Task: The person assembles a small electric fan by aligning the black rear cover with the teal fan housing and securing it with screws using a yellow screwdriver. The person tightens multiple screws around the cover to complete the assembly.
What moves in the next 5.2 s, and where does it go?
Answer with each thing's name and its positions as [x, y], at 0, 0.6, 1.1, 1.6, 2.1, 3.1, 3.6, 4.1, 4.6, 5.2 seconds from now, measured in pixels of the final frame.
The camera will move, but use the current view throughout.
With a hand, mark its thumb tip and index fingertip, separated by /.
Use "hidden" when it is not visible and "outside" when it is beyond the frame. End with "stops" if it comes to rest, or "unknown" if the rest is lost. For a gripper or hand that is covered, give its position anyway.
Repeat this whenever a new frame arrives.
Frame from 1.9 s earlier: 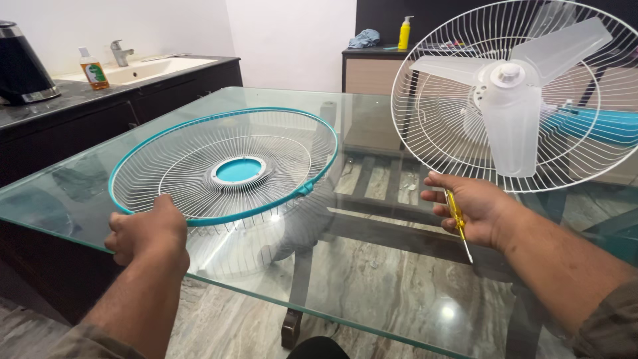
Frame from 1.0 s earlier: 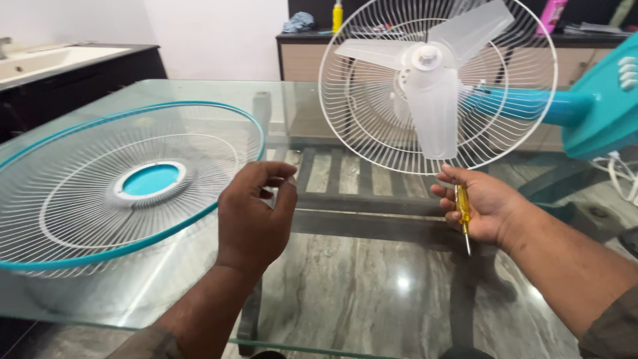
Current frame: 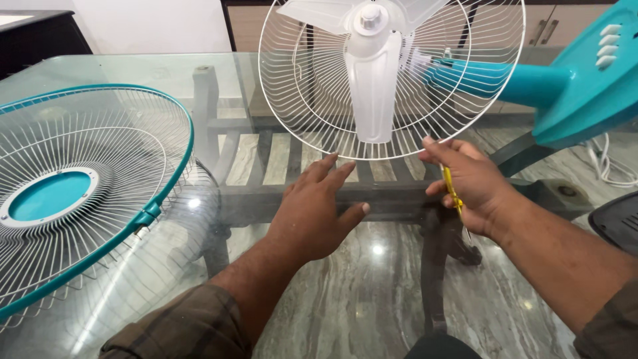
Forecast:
teal table fan body: [454, 76] [435, 83] [454, 93] [459, 99] [448, 107] [390, 122] [360, 117] [333, 108] [329, 108] [326, 106]
yellow screwdriver: [455, 196] [415, 215] [487, 217] [497, 255] [448, 292] [511, 189] [455, 198] [402, 198] [392, 217] [356, 251]
left hand: [363, 210]/[348, 160] [346, 184]/[335, 155] [357, 186]/[349, 165] [348, 197]/[348, 177] [350, 198]/[346, 173] [350, 225]/[328, 182] [326, 205]/[300, 159] [319, 225]/[285, 164] [315, 226]/[306, 191] [338, 251]/[337, 232]
right hand: [428, 140]/[431, 151] [367, 167]/[381, 151] [501, 183]/[491, 189] [501, 178]/[508, 178] [427, 197]/[442, 175] [490, 171]/[505, 160] [423, 186]/[424, 179] [368, 204]/[441, 153] [371, 217]/[428, 154] [338, 260]/[357, 228]

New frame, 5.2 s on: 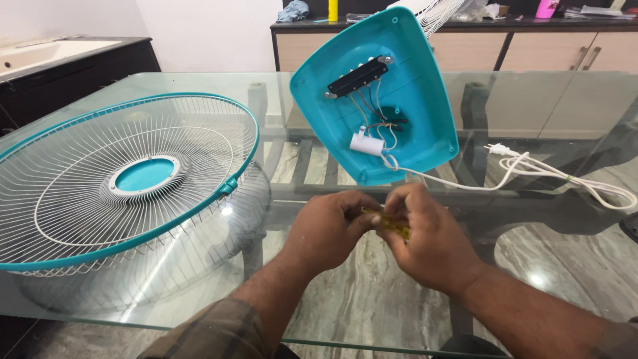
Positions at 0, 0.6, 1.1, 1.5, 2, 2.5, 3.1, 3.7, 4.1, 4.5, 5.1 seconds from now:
yellow screwdriver: [392, 225] [313, 198] stops
black vented base cover: outside outside outside outside outside outside [566, 277] [457, 270] [400, 252] [394, 253] [394, 253]
screw with black rubber foot: hidden hidden hidden hidden outside outside outside outside outside outside [435, 214]
left hand: [378, 221]/[376, 208] [299, 200]/[291, 193] [298, 204]/[291, 196] [313, 196]/[302, 175] [441, 211]/[438, 186] [449, 241]/[441, 227] [441, 268]/[442, 237] [376, 266]/[363, 249] [326, 234]/[311, 231] [319, 234]/[308, 229] [314, 234]/[303, 228]
right hand: [377, 230]/[395, 202] [433, 194]/[435, 188] [434, 188]/[437, 179] [441, 189]/[452, 172] [539, 195]/[565, 179] [551, 219]/[581, 223] [434, 201]/[443, 205] [399, 202]/[398, 195] [463, 202]/[454, 197] [452, 222]/[440, 210] [443, 223]/[434, 215]

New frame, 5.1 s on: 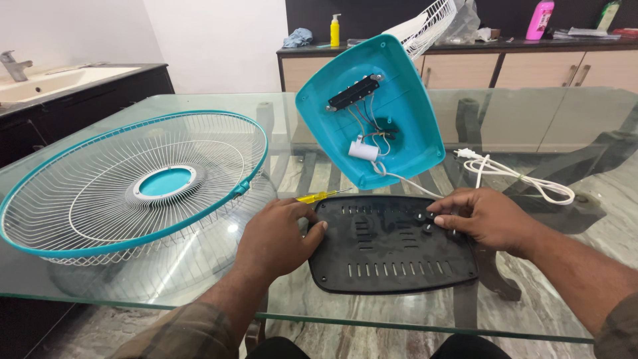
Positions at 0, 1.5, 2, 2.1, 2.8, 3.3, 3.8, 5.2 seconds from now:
screw with black rubber foot: [432, 214] [457, 193] hidden hidden hidden hidden hidden hidden
screw with black rubber foot: [421, 216] [421, 216] [421, 216] [421, 216] [421, 216] [422, 218] [492, 196] hidden
screw with black rubber foot: [427, 228] [427, 228] [427, 228] [427, 228] [427, 228] [427, 228] [427, 228] [439, 220]
right hand: [438, 221]/[431, 214] [456, 201]/[463, 196] [516, 208]/[527, 204] [515, 207]/[527, 201] [447, 212]/[443, 200] [427, 226]/[421, 218] [492, 200]/[499, 193] [449, 224]/[442, 212]

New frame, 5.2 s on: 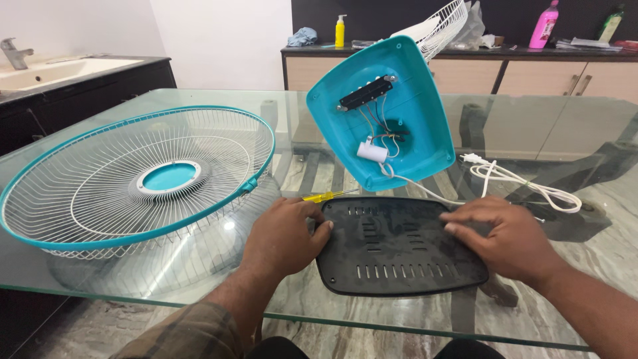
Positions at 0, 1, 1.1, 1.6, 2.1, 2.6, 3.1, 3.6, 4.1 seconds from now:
screw with black rubber foot: [445, 224] hidden hidden hidden [510, 218] stops
screw with black rubber foot: [461, 241] [461, 241] [461, 241] [458, 235] [519, 213] [520, 217] [530, 218] stops
right hand: [454, 228]/[448, 216] [492, 218]/[498, 204] [467, 226]/[471, 212] [454, 237]/[460, 232] [522, 215]/[532, 221] [521, 226]/[528, 226] [550, 209]/[556, 206] [506, 226]/[511, 218] [515, 235]/[522, 231]

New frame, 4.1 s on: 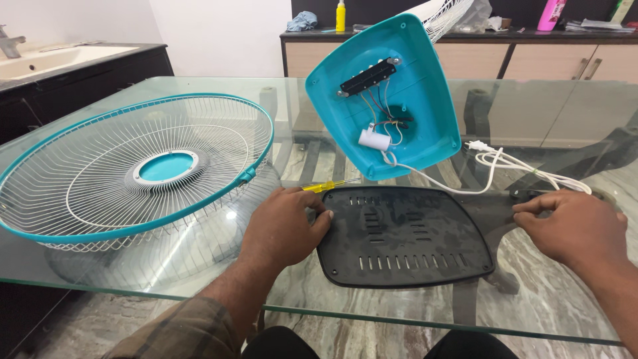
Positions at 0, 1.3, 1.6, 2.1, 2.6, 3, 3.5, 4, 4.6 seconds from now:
screw with black rubber foot: [531, 194] [531, 194] [531, 194] [529, 191] [451, 202] [378, 212] stops
left hand: [328, 217]/[319, 213] [327, 216]/[319, 213] [326, 215]/[316, 213] [328, 215]/[318, 211] [332, 215]/[324, 205] [387, 227]/[383, 204] [371, 213]/[365, 195] [368, 213]/[370, 195] [369, 212]/[369, 191]
right hand: [521, 222]/[528, 219] [548, 214]/[550, 206] [554, 197]/[557, 199] [536, 192]/[537, 189] [472, 182]/[472, 179] [387, 210]/[383, 214] [391, 210]/[385, 211] [384, 216]/[384, 214] [382, 218]/[374, 210]

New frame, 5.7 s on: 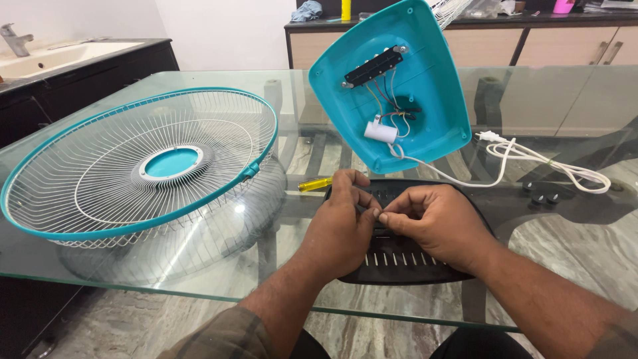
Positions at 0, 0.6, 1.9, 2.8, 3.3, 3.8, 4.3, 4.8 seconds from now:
black vented base cover: [401, 239] [401, 239] [401, 239] [401, 239] [403, 229] [402, 230] [404, 196] [392, 108]
screw with black rubber foot: [379, 216] [380, 221] [558, 195] [567, 189] hidden hidden hidden hidden
left hand: [373, 211]/[361, 182] [373, 212]/[362, 176] [379, 213]/[371, 202] [331, 193]/[321, 180] [319, 219]/[327, 201] [318, 217]/[327, 193] [318, 171]/[327, 166] [352, 153]/[311, 125]
right hand: [385, 219]/[386, 220] [386, 224]/[392, 228] [559, 194]/[569, 192] [585, 165]/[600, 169] [472, 221]/[483, 208] [490, 219]/[481, 206] [502, 232]/[471, 198] [464, 166]/[462, 164]

